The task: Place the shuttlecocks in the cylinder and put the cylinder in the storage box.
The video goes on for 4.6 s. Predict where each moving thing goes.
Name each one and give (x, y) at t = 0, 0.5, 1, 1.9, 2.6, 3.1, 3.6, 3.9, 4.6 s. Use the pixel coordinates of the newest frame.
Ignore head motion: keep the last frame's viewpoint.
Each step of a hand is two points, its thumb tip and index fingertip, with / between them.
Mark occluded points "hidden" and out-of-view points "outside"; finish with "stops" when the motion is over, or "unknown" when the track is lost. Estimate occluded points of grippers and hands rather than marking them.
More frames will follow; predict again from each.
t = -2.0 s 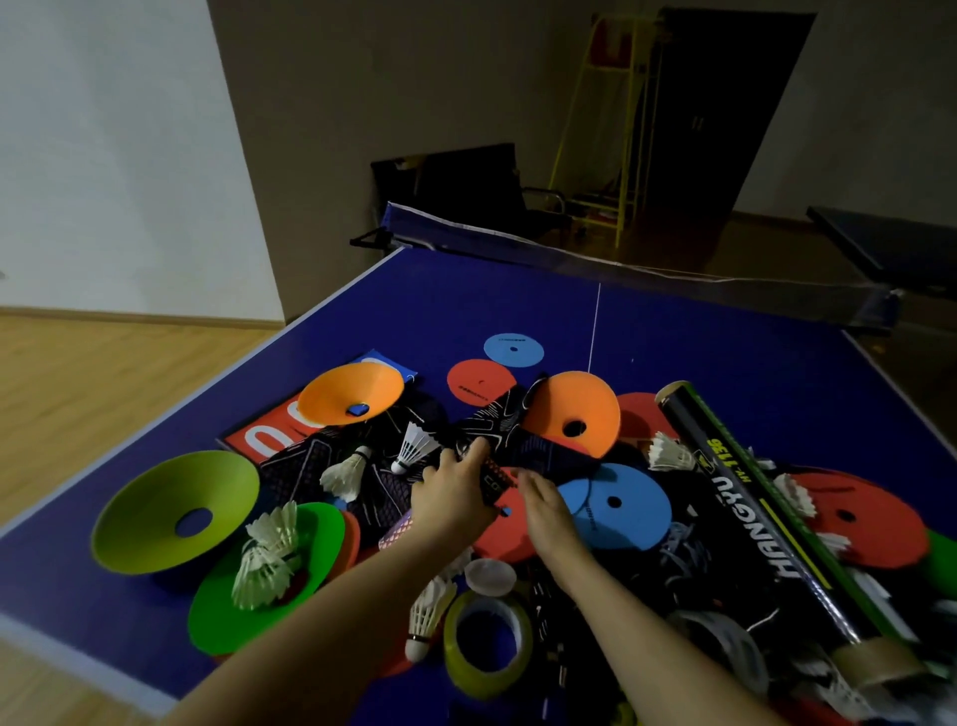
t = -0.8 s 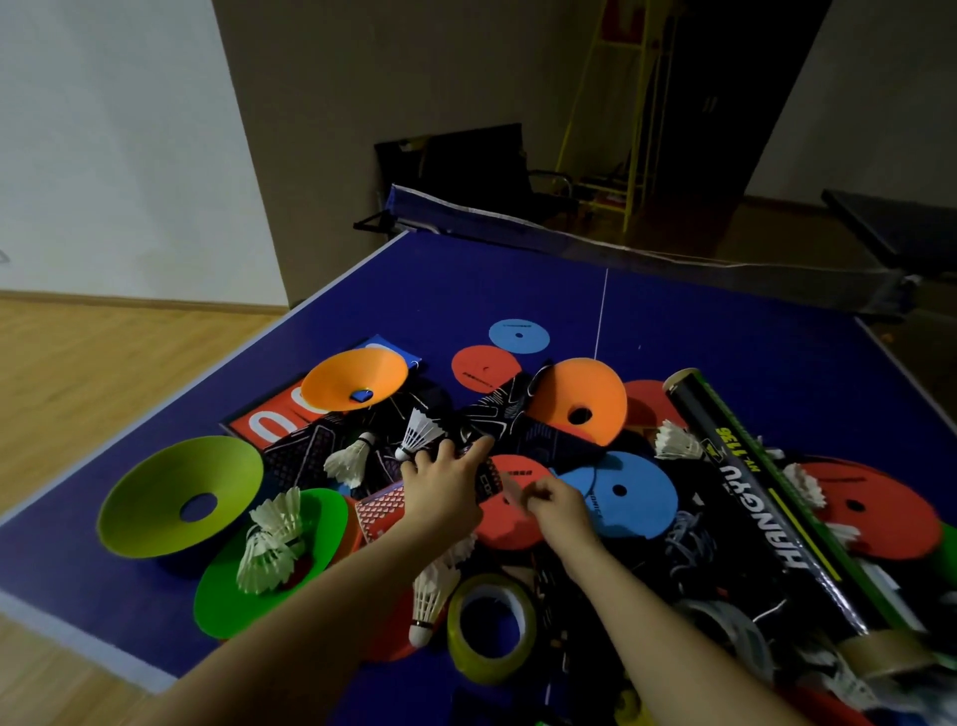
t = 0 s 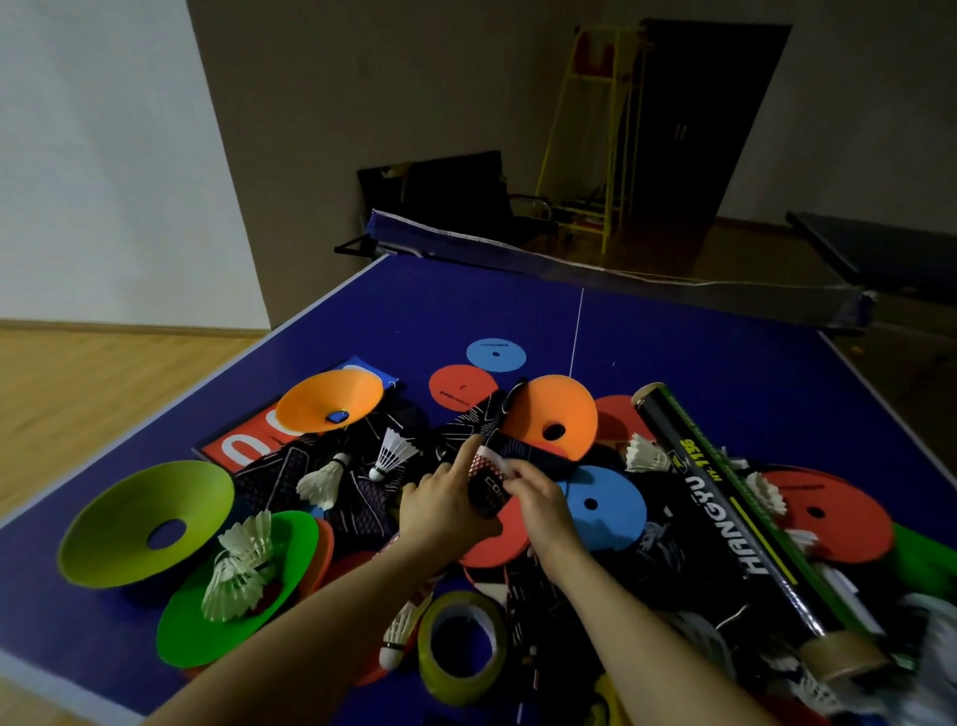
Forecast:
red and black patterned cylinder: (464, 516) (463, 523) (434, 502) (127, 538) (20, 608) (27, 625) outside outside hidden
white cylinder cap: (498, 461) (495, 459) (467, 437) (166, 460) (32, 558) (38, 584) outside outside hidden
left hand: (496, 517)/(477, 426) (514, 503)/(486, 454) (491, 479)/(457, 429) (225, 492)/(175, 427) (87, 586)/(48, 530) (94, 612)/(54, 546) (48, 591)/(29, 503) (127, 519)/(132, 490) outside/(617, 719)
right hand: (503, 475)/(483, 463) (503, 476)/(483, 469) (458, 451)/(448, 433) (184, 473)/(188, 464) (56, 562)/(83, 544) (63, 582)/(87, 577) (85, 534)/(103, 544) (178, 504)/(174, 528) outside

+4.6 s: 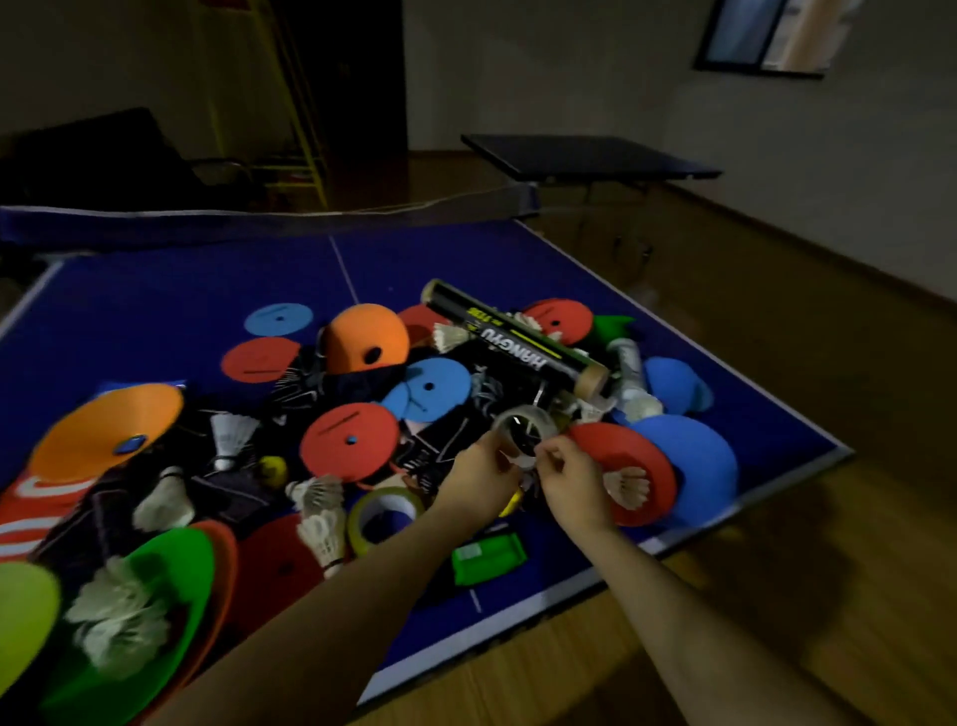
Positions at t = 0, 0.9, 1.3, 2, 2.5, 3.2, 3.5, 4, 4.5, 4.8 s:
silver and black cylinder: (627, 368) (627, 368) (629, 359) (620, 309) (546, 293) (534, 385) (525, 388) (528, 372) (552, 351) (545, 360)
white feather shuttlecock: (625, 486) (625, 486) (625, 486) (625, 486) (625, 486) (619, 487) (610, 455) (593, 373) hidden hidden
left hand: (509, 464)/(511, 456) (587, 370)/(582, 373) (611, 338)/(611, 330) (642, 311)/(612, 288) (569, 306)/(533, 255) (572, 396)/(574, 350) (554, 414)/(566, 355) (567, 380)/(571, 325) (587, 363)/(585, 310) (576, 379)/(577, 324)
right hand: (538, 455)/(532, 457) (611, 377)/(606, 374) (623, 362)/(640, 352) (616, 330)/(641, 305) (551, 349)/(553, 317) (623, 467)/(602, 464) (617, 441)/(601, 444) (604, 354)/(589, 352) (632, 346)/(621, 350) (641, 399)/(641, 412)

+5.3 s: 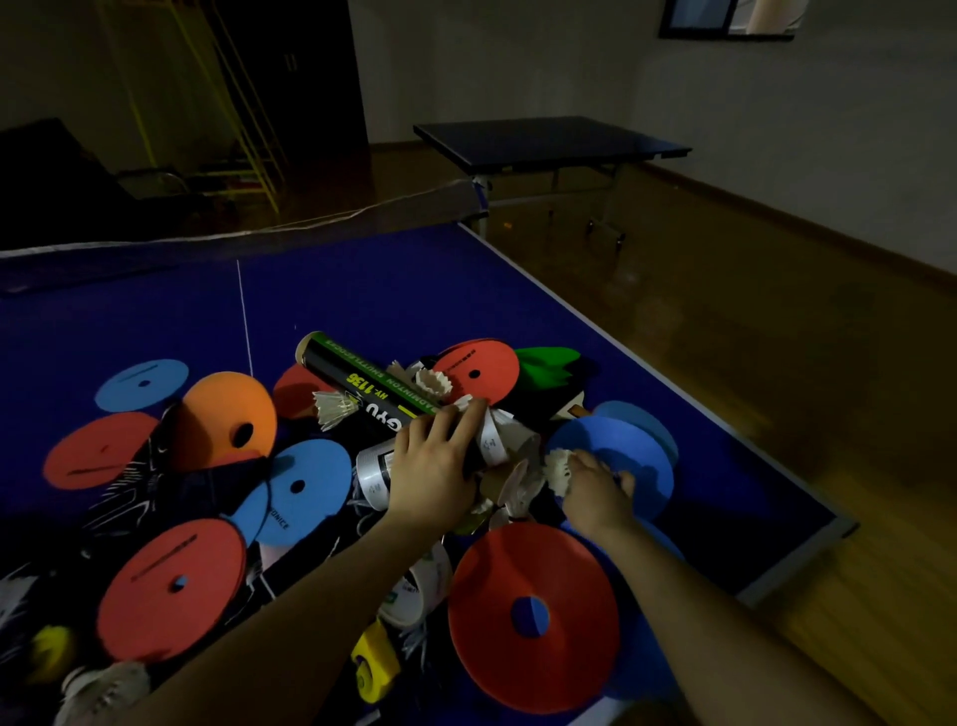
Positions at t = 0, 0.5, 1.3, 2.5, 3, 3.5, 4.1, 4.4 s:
silver and black cylinder: (429, 460) (415, 463) (390, 468) (402, 472) (344, 467) (3, 553) outside hidden
white feather shuttlecock: (561, 472) (511, 380) (441, 399) hidden hidden hidden hidden hidden
white feather shuttlecock: (517, 495) (517, 495) (517, 495) (549, 439) (410, 396) hidden hidden hidden
left hand: (483, 467)/(472, 407) (470, 458)/(456, 378) (445, 449)/(418, 372) (454, 463)/(436, 386) (407, 439)/(376, 360) (113, 488)/(27, 397) outside unknown
right hand: (574, 485)/(568, 447) (537, 377)/(529, 384) (506, 406)/(493, 398) (564, 436)/(559, 441) (412, 386)/(404, 407) (86, 438)/(62, 458) outside outside

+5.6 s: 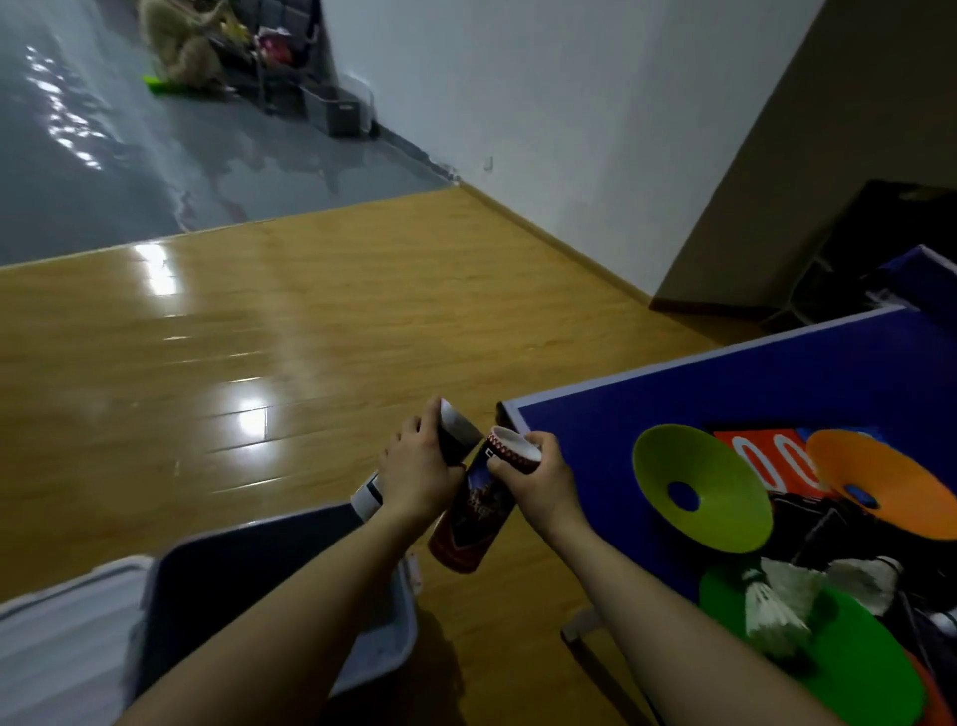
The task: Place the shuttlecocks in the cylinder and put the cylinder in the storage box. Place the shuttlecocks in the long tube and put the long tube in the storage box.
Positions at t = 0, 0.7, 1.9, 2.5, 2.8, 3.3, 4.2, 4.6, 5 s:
red and black patterned cylinder: (481, 504) (327, 569) (293, 589) (240, 602) (239, 598) (239, 598) hidden hidden hidden
white cylinder cap: (516, 445) (356, 539) hidden hidden hidden hidden hidden hidden hidden
silver and black cylinder: (416, 461) (263, 561) (239, 656) (238, 654) (238, 654) (236, 648) hidden hidden hidden
left hand: (472, 452)/(435, 387) (312, 558)/(296, 512) (263, 638)/(256, 612) (250, 636)/(237, 613) (258, 627)/(250, 621) (300, 576)/(297, 571) (548, 427)/(552, 426) (928, 574)/(928, 585) outside
right hand: (490, 455)/(518, 434) (329, 549)/(360, 535) (313, 581)/(338, 579) (271, 610)/(276, 608) (287, 607)/(282, 605) (329, 568)/(318, 573) (592, 457)/(573, 455) outside outside

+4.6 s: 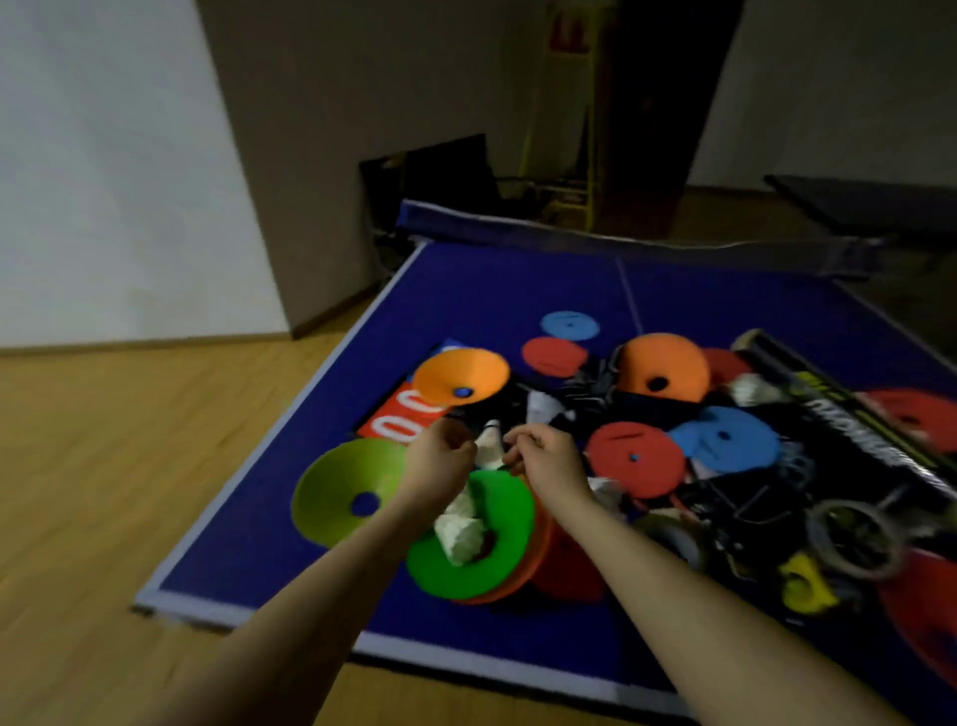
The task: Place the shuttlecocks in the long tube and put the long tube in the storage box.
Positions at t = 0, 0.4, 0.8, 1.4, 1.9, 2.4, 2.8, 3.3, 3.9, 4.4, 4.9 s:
long green and black shuttlecock tube: (852, 416) (852, 416) (852, 416) (846, 399) (839, 376) (665, 360) (625, 377) (602, 387) (581, 402) (519, 412) (491, 459)
white tube cap: hidden hidden hidden hidden hidden hidden hidden hidden hidden (728, 393) (693, 470)
left hand: (469, 444)/(472, 452) (702, 403)/(706, 404) (786, 369)/(788, 367) (849, 362)/(842, 356) (854, 390)/(891, 334) (712, 378)/(719, 328) (696, 394)/(711, 332) (724, 392)/(733, 333) (720, 391)/(723, 338) (643, 412)/(662, 352) (621, 452)/(631, 389)
right hand: (519, 434)/(503, 445) (739, 410)/(723, 415) (835, 385)/(813, 386) (855, 410)/(885, 386) (877, 395)/(895, 361) (798, 364)/(825, 347) (753, 368)/(772, 354) (770, 353)/(772, 368) (765, 356)/(762, 371) (717, 384)/(717, 401) (677, 474)/(684, 489)

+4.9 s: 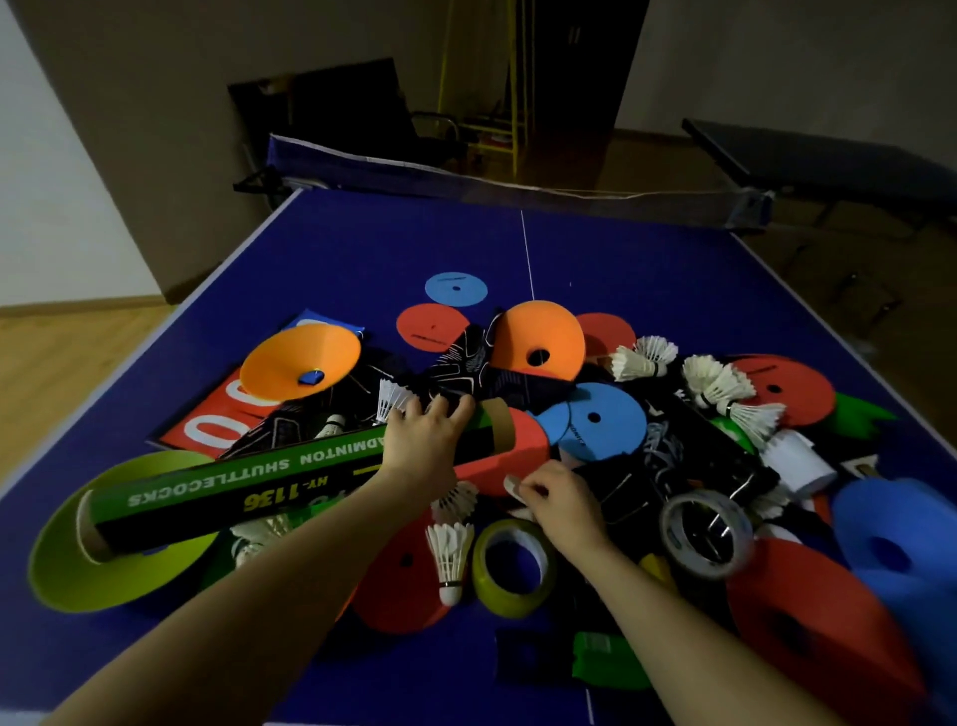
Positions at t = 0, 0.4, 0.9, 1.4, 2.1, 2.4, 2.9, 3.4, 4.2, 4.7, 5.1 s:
long green and black shuttlecock tube: (299, 479) (298, 482) (267, 483) (243, 474) (257, 470) (227, 505) (177, 585) (174, 600) (191, 532) (152, 477) (146, 424)
white tube cap: (517, 488) (502, 481) (503, 491) (503, 502) (503, 502) (503, 502) (503, 502) (503, 502) (503, 502) (503, 502) hidden
white feather shuttlecock: (455, 500) (455, 500) (450, 496) (481, 400) (459, 404) (439, 409) (422, 440) hidden hidden hidden hidden
white feather shuttlecock: (450, 560) (450, 560) (450, 560) (450, 560) (450, 560) (450, 560) (446, 537) (470, 416) (427, 375) hidden hidden
left hand: (453, 461)/(466, 385) (440, 461)/(453, 387) (414, 450)/(417, 381) (396, 448)/(408, 372) (404, 446)/(407, 365) (389, 459)/(390, 373) (361, 499)/(359, 410) (361, 498)/(355, 404) (364, 445)/(355, 356) (333, 398)/(315, 318) (304, 381)/(294, 310)
right hand: (515, 482)/(524, 497) (502, 481)/(502, 481) (479, 469)/(469, 474) (500, 402)/(486, 404) (476, 367)/(438, 383) (461, 464)/(449, 474) (451, 506)/(452, 517) (501, 402)/(492, 406) (439, 360)/(422, 364) (408, 356)/(393, 365) (379, 393)/(388, 380)

